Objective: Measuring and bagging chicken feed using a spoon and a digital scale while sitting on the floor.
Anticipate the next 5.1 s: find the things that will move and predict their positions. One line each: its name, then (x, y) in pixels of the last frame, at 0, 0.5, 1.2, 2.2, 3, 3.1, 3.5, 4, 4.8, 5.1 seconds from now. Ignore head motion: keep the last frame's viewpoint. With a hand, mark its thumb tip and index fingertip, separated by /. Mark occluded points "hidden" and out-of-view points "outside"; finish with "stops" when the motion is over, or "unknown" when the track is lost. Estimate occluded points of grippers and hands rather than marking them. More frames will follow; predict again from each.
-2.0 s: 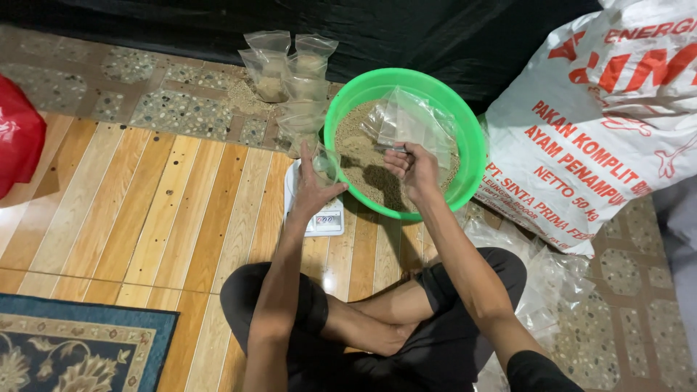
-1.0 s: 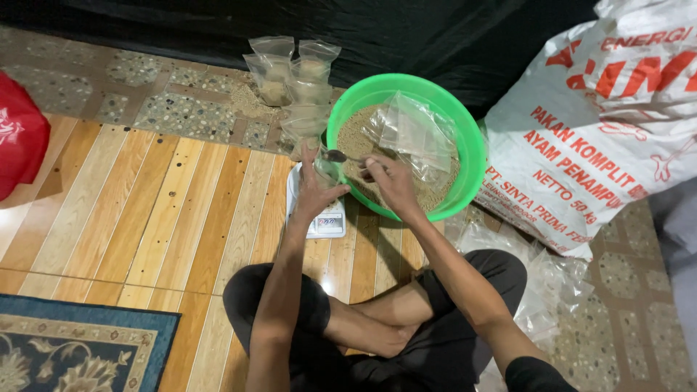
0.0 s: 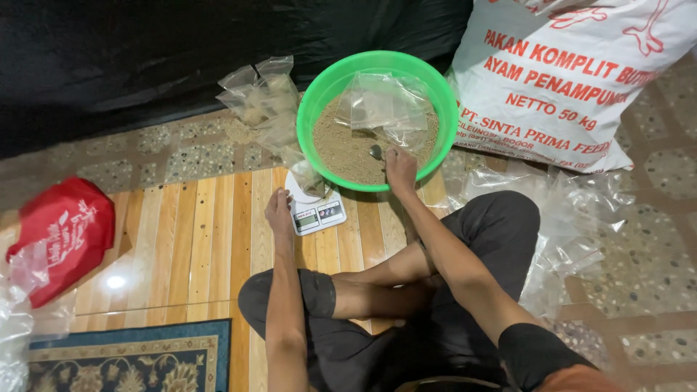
metal spoon: (381, 156) (380, 157) (372, 160) (358, 157) (341, 146) (334, 145) (311, 154) (305, 156) (375, 149) (367, 151)
left hand: (284, 190)/(282, 188) (288, 191)/(286, 189) (303, 196)/(292, 184) (331, 189)/(298, 172) (319, 188)/(288, 171) (318, 187)/(287, 170) (319, 187)/(287, 171) (318, 187)/(286, 171) (322, 188)/(294, 175) (320, 189)/(293, 176)
right hand: (390, 150)/(388, 153) (387, 154)/(387, 156) (383, 154)/(383, 157) (372, 148)/(365, 152) (368, 131)/(359, 137) (361, 130)/(352, 135) (332, 138)/(326, 144) (318, 150)/(315, 150) (376, 143)/(374, 147) (377, 141)/(372, 143)

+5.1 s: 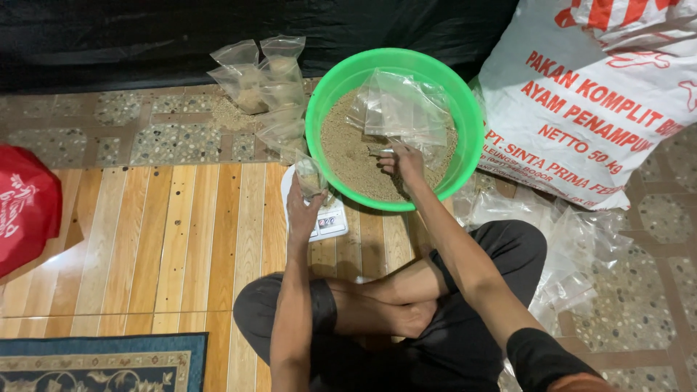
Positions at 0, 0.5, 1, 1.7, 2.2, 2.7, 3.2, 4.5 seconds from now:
metal spoon: (381, 154) (369, 151) (332, 149) (334, 152) (383, 164) stops
small clear bag of feed: (309, 180) (307, 181) (305, 180) (306, 181) (327, 194) stops
left hand: (329, 190)/(298, 171) (325, 189)/(295, 170) (327, 187)/(295, 166) (328, 189)/(288, 164) (304, 186)/(320, 167) (284, 168)/(279, 178) (283, 176)/(282, 188) (285, 181)/(260, 159)
right hand: (394, 145)/(387, 145) (399, 142)/(388, 145) (369, 135)/(356, 139) (355, 153)/(347, 150) (399, 164)/(393, 163) (405, 164)/(396, 166) (402, 164)/(394, 164) (400, 167)/(392, 165)

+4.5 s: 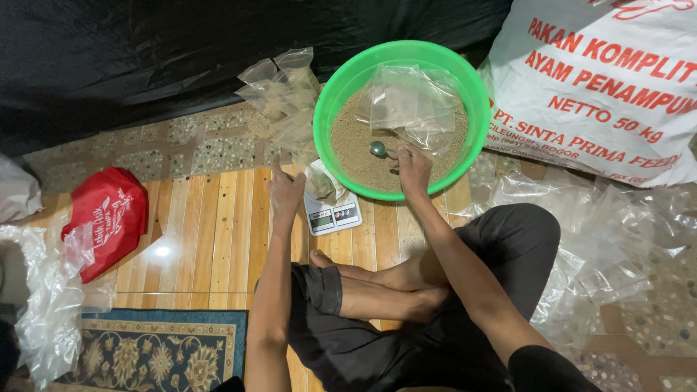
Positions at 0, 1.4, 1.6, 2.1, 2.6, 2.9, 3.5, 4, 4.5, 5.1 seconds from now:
metal spoon: (386, 154) (385, 155) (386, 156) (386, 155) (388, 132) (377, 130) (367, 129) (347, 116) (325, 131) (310, 133)
small clear bag of feed: (320, 183) (320, 183) (325, 185) (313, 176) (313, 171) (310, 165) (301, 160) (298, 160) (301, 164) (303, 166)
left hand: (297, 176)/(276, 159) (326, 169)/(311, 169) (315, 170)/(313, 171) (334, 178)/(298, 154) (334, 190)/(296, 166) (340, 184)/(305, 159) (337, 173)/(306, 151) (331, 164)/(300, 143) (334, 165)/(303, 142) (337, 167)/(303, 147)
right hand: (400, 150)/(395, 149) (400, 152)/(395, 150) (400, 152)/(395, 151) (401, 150)/(395, 151) (402, 126)/(396, 131) (386, 121)/(383, 124) (385, 115)/(380, 120) (374, 97)/(367, 103) (343, 110)/(340, 116) (325, 121)/(323, 123)

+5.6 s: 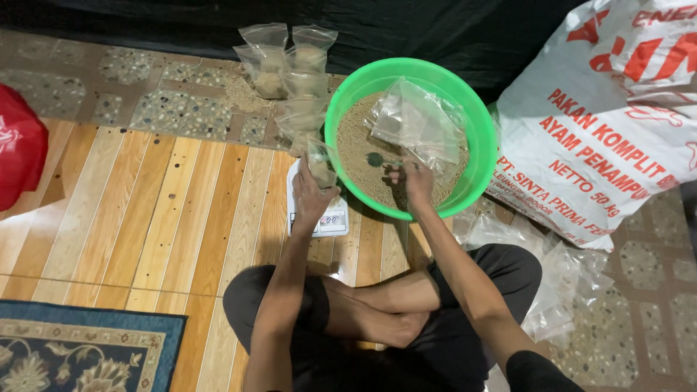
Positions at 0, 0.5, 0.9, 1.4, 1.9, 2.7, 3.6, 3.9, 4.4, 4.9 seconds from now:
metal spoon: (386, 162) (379, 167) (380, 163) (386, 155) (372, 146) (346, 155) (397, 166) stops
left hand: (340, 190)/(304, 154) (339, 189)/(305, 151) (347, 192)/(314, 149) (346, 187)/(315, 147) (346, 186)/(315, 147) (346, 184)/(310, 144) (348, 185)/(322, 156) (343, 180)/(316, 153) (313, 154)/(287, 138) (320, 157)/(310, 137)
right hand: (405, 160)/(398, 160) (400, 161)/(393, 163) (410, 160)/(400, 161) (418, 151)/(406, 151) (405, 143)/(393, 143) (366, 156)/(359, 153) (424, 168)/(418, 166) (424, 170)/(418, 166) (420, 167)/(414, 166) (413, 169)/(406, 167)

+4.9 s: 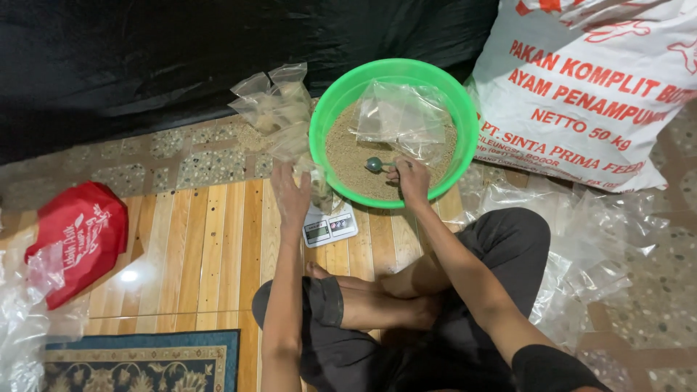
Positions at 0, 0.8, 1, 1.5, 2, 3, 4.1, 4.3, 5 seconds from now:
metal spoon: (382, 166) (382, 168) (376, 165) (361, 167) (368, 163) (328, 169) (388, 159) (377, 167) (374, 169)
left hand: (308, 175)/(296, 161) (297, 183)/(284, 175) (288, 195)/(292, 187) (273, 203)/(296, 190) stops
right hand: (397, 161)/(393, 161) (396, 162)/(392, 162) (389, 159)/(388, 159) (374, 160)/(372, 160) (393, 156)/(384, 157) (341, 164)/(338, 162) (397, 156)/(393, 158) (388, 161)/(384, 163) (385, 162)/(381, 163)

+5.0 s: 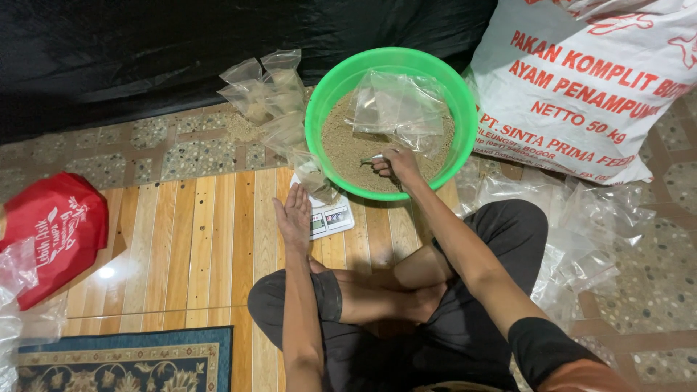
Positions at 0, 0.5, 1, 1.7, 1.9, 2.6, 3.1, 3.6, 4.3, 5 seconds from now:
metal spoon: (371, 160) (365, 158) (364, 149) (323, 159) (321, 162) (375, 166) (378, 165) (378, 159) (380, 147) (381, 146)
small clear bag of feed: (314, 180) (314, 180) (314, 180) (314, 180) (314, 180) (321, 192) (313, 183) (249, 183) (250, 114) (257, 111)
left hand: (270, 199)/(295, 183) (267, 198)/(293, 182) (264, 199)/(291, 182) (260, 200)/(289, 180) (260, 199)/(288, 180) (308, 181)/(306, 154) (309, 177)/(311, 177) (243, 169)/(246, 171) (244, 111)/(247, 111) (244, 109)/(244, 102)
right hand: (382, 153)/(378, 154) (390, 147)/(384, 150) (391, 141)/(382, 144) (338, 151)/(336, 150) (330, 161)/(326, 159) (383, 163)/(380, 165) (390, 161)/(385, 164) (392, 154)/(385, 160) (398, 149)/(390, 147) (398, 151)/(390, 148)

